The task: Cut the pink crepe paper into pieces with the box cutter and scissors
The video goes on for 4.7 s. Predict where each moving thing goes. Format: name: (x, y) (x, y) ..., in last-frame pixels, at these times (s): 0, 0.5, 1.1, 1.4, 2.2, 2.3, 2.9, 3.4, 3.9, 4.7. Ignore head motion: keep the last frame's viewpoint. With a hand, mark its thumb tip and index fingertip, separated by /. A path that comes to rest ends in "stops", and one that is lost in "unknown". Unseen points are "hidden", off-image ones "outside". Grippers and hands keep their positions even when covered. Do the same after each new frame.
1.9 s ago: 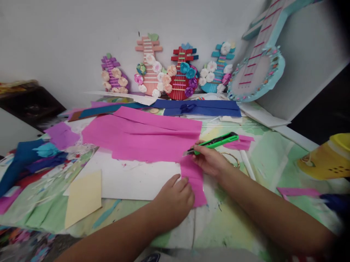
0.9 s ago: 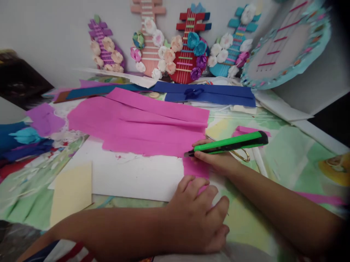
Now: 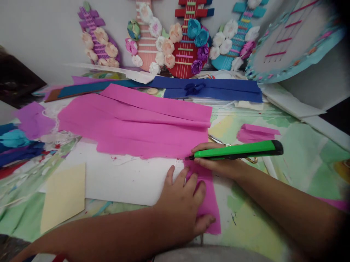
green and black box cutter: (236, 151) (233, 151) (235, 149) (231, 144) (231, 152) (230, 151) (233, 151) stops
left hand: (214, 219)/(204, 184) (215, 221)/(209, 182) (217, 236)/(204, 190) (217, 231)/(207, 183) (218, 232)/(205, 181) (217, 230)/(205, 181) unknown
right hand: (198, 160)/(192, 152) (194, 160)/(189, 153) (197, 156)/(193, 148) (196, 152)/(191, 143) (193, 160)/(189, 153) (193, 160)/(188, 155) (194, 158)/(190, 150) (194, 160)/(191, 154) stops

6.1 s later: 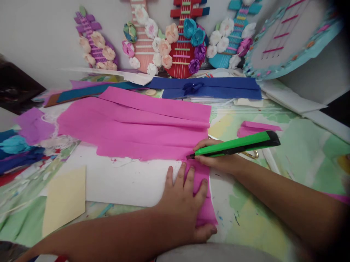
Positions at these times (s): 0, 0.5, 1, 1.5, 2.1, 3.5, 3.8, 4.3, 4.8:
green and black box cutter: (235, 146) (234, 145) (235, 147) (236, 146) (235, 149) (239, 146) (239, 146) (239, 153) (242, 144)
right hand: (196, 156)/(193, 152) (196, 157)/(193, 154) (196, 158)/(193, 155) (197, 157)/(194, 153) (197, 159)/(194, 157) (201, 158)/(200, 155) (201, 158)/(199, 156) (199, 161)/(197, 158) (204, 158)/(202, 154)

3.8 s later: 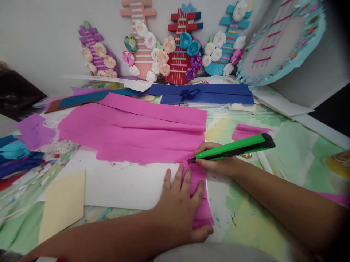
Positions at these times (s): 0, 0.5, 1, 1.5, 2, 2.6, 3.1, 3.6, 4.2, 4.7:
green and black box cutter: (233, 148) (233, 155) (235, 147) (233, 148) (234, 147) (235, 149) (236, 147) (236, 147) (238, 153) (241, 154)

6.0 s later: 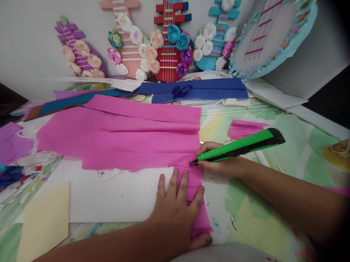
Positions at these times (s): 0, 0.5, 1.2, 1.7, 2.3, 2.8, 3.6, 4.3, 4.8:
green and black box cutter: (237, 146) (239, 154) (244, 148) (244, 154) (246, 153) (247, 147) (248, 145) (248, 142) (247, 148)
right hand: (199, 163)/(198, 159) (199, 165)/(197, 162) (203, 163)/(203, 159) (202, 166)/(200, 163) (205, 166)/(201, 163) (208, 163)/(207, 160) (208, 163)/(208, 160) (209, 163)/(209, 158) (208, 165)/(208, 163)

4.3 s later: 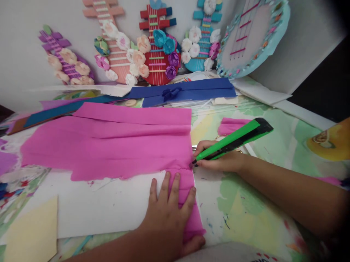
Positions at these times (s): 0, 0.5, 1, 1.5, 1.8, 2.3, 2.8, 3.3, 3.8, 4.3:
green and black box cutter: (233, 140) (233, 145) (233, 137) (233, 142) (232, 143) (234, 142) (248, 157) (174, 153) (172, 152) (169, 154)
left hand: (201, 236)/(190, 191) (199, 238)/(190, 190) (200, 237)/(189, 191) (200, 237)/(191, 191) (202, 239)/(193, 190) (198, 237)/(192, 190) (194, 213)/(192, 191) (190, 211)/(185, 203) (192, 217)/(189, 199) (185, 216)/(186, 207)
right hand: (199, 163)/(198, 158) (198, 166)/(198, 163) (199, 162)/(198, 158) (198, 164)/(199, 162) (200, 165)/(199, 162) (200, 165)/(202, 162) (194, 151)/(188, 136) (160, 141)/(157, 139) (162, 145)/(156, 135) (162, 142)/(155, 134)

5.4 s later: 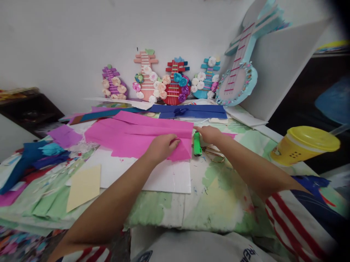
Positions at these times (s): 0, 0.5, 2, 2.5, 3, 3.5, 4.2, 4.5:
gold-handled scissors: (212, 152) (212, 152) (212, 156) (207, 146) (203, 145) (203, 145) (203, 145) (204, 141)
small pink crepe paper piece: (179, 149) (180, 147) (179, 141) (178, 138) (178, 137) (179, 138) (178, 137) (177, 133)
left hand: (179, 140)/(176, 145) (185, 137)/(182, 142) (182, 126)/(180, 129) (177, 122)/(176, 125) (178, 121)/(177, 124) (179, 122)/(178, 125) (178, 120)/(177, 123) (174, 116)/(173, 118)
right hand: (201, 135)/(195, 128) (208, 151)/(211, 142) (213, 164)/(217, 158) (208, 153)/(213, 147) (204, 153)/(209, 147) (205, 153)/(210, 147) (207, 150)/(213, 146) (206, 148)/(211, 142)

